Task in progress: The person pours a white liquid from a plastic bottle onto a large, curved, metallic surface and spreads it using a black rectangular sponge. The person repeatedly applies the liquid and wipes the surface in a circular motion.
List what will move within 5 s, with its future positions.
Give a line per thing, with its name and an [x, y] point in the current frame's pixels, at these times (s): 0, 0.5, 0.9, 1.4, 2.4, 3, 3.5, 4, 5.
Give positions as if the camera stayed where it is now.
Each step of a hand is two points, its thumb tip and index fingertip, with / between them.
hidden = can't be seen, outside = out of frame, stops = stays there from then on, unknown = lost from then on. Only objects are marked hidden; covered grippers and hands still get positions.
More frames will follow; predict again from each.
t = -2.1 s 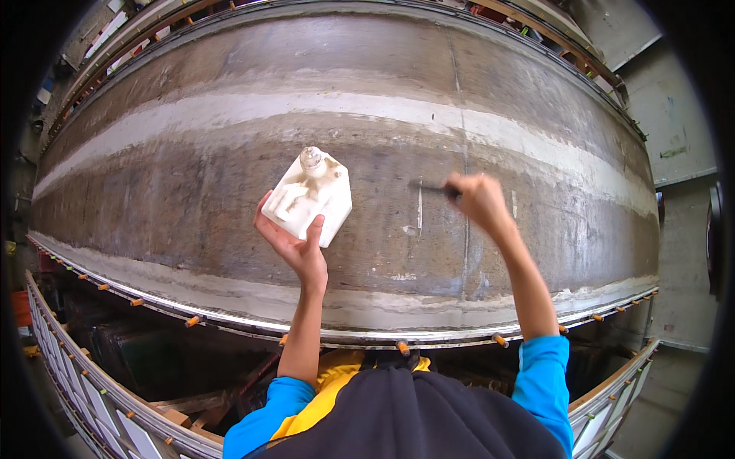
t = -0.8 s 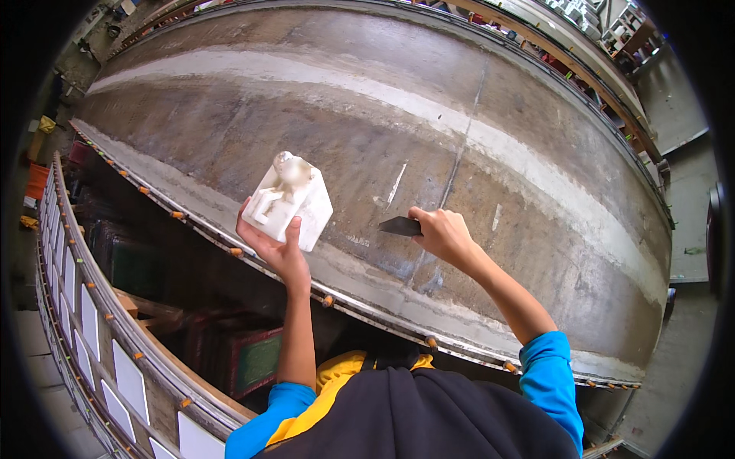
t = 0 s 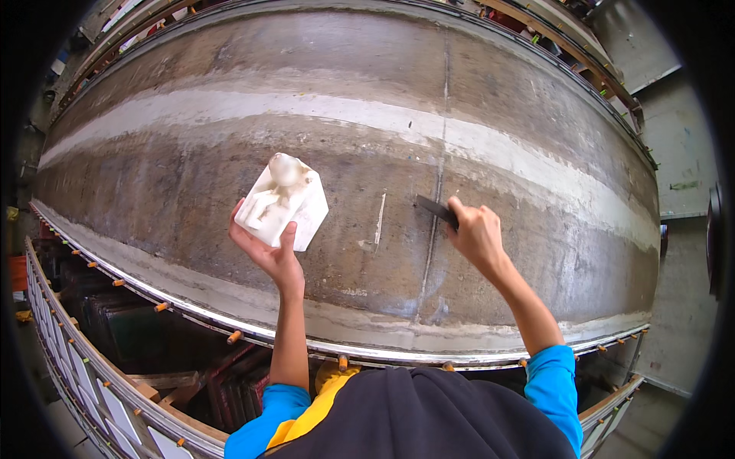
white plastic bottle: [284, 203] [294, 213] [296, 261] [320, 346] [348, 330] [375, 338] [383, 233] [475, 155] [409, 171]
black rectangular sponge: [436, 210] [428, 167] [406, 283] [394, 295] [425, 296] [444, 316] [552, 269] [557, 303] [549, 277]
left hand: [294, 219]/[237, 206] [306, 231]/[246, 214] [309, 280]/[249, 271] [331, 358]/[276, 369] [364, 335]/[302, 338] [395, 343]/[339, 345] [416, 238]/[450, 220] [492, 184]/[515, 179] [443, 197]/[465, 170]
right hand: [455, 208]/[455, 203] [440, 175]/[437, 162] [421, 281]/[420, 279] [411, 284]/[401, 284] [438, 282]/[432, 284] [456, 301]/[451, 300] [552, 276]/[557, 263] [562, 311]/[564, 303] [556, 280]/[561, 274]

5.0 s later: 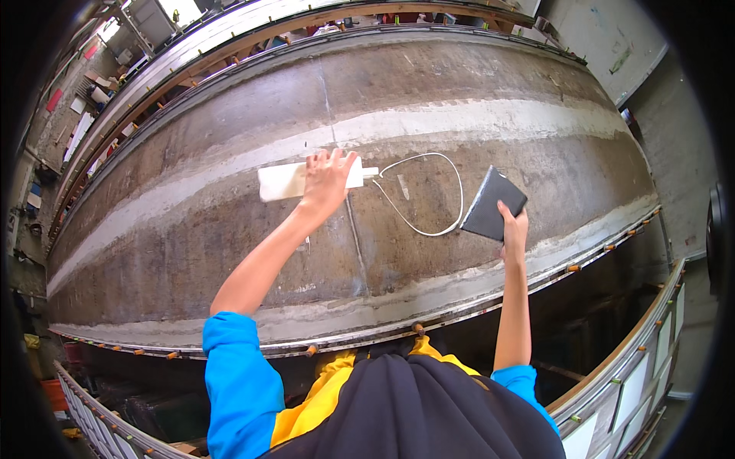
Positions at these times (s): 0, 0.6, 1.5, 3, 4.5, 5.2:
white plastic bottle: [308, 179] [273, 171] [260, 190] [321, 250] [258, 258] [248, 249]
black rectangular sponge: [493, 204] [407, 149] [362, 202] [388, 202] [405, 232] [400, 188]
left hand: [347, 185]/[351, 155] [292, 172]/[255, 150] [270, 191]/[234, 176] [334, 254]/[283, 247] [265, 268]/[230, 243] [257, 263]/[222, 240]
right hand: [499, 201]/[505, 196] [420, 158]/[421, 148] [377, 192]/[360, 189] [404, 194]/[391, 189] [414, 242]/[422, 227] [403, 198]/[411, 179]

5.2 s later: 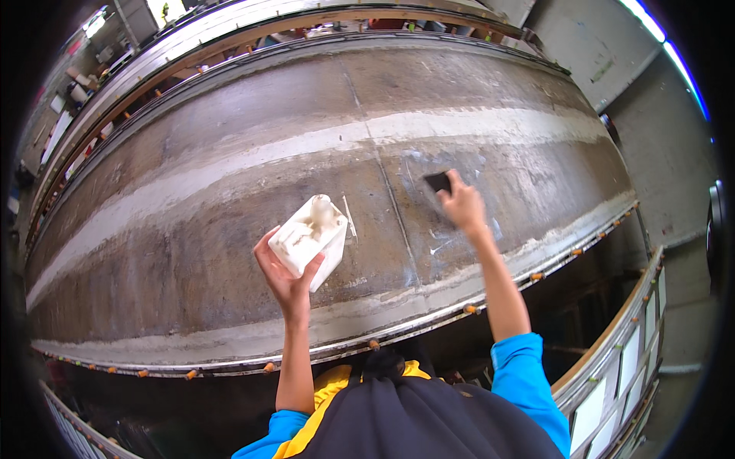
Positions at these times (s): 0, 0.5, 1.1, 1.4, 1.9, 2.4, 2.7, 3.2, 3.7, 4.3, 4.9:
white plastic bottle: [311, 239] [354, 235] [379, 268] [381, 285] [393, 268] [404, 251] [384, 253] [358, 208] [367, 225] [417, 287] [401, 300]
black rectangular sponge: [439, 184] [431, 194] [441, 237] [452, 161] [454, 156] [459, 154] [438, 180] [419, 197] [397, 144] [422, 228] [443, 256]
left hand: [324, 253]/[275, 228] [367, 246]/[311, 234] [392, 271]/[337, 284] [394, 280]/[342, 292] unknown
right hand: [443, 192]/[449, 176] [442, 195]/[435, 188] [440, 231]/[423, 210] [451, 155]/[442, 136] [462, 167]/[451, 155] [466, 156]/[458, 149] [446, 187]/[440, 179] [427, 196]/[420, 193] [406, 149]/[409, 136] [432, 224]/[430, 220] [454, 244]/[455, 240]

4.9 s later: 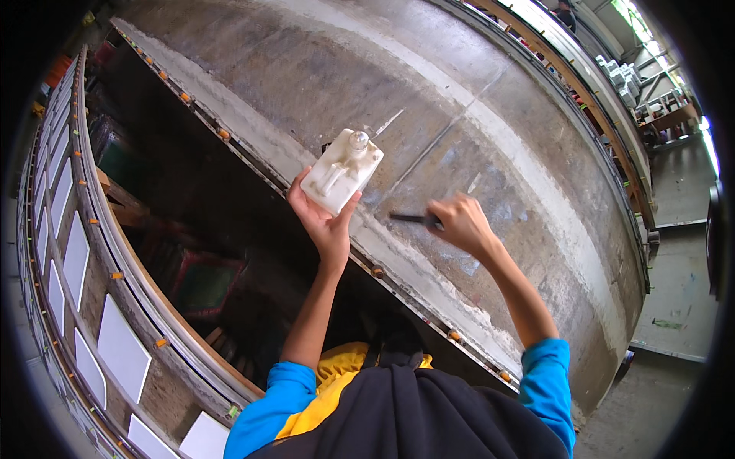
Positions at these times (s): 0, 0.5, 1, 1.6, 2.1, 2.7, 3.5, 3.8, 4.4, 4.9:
white plastic bottle: [342, 171] [365, 186] [419, 229] [400, 250] [385, 241] [383, 214] [416, 153] [425, 145] [423, 126] [423, 136]
black rectangular sponge: [413, 219] [454, 248] [470, 279] [454, 239] [443, 276] [492, 244] [452, 217] [528, 254] [539, 240] [542, 258]
left hand: [360, 193]/[307, 169] [385, 211]/[325, 182] [429, 245]/[380, 233] [405, 266]/[350, 262] [396, 254]/[338, 252] [401, 227]/[353, 225] [412, 155]/[377, 125] [423, 144]/[395, 113] [423, 127]/[398, 99] [421, 136]/[399, 104]
right hand: [431, 222]/[435, 220] [465, 246]/[469, 243] [474, 279]/[484, 270] [464, 251]/[467, 238] [451, 279]/[457, 269] [500, 255]/[502, 249] [456, 210]/[477, 196] [534, 246]/[544, 243] [545, 232]/[555, 231] [549, 248]/[555, 249]

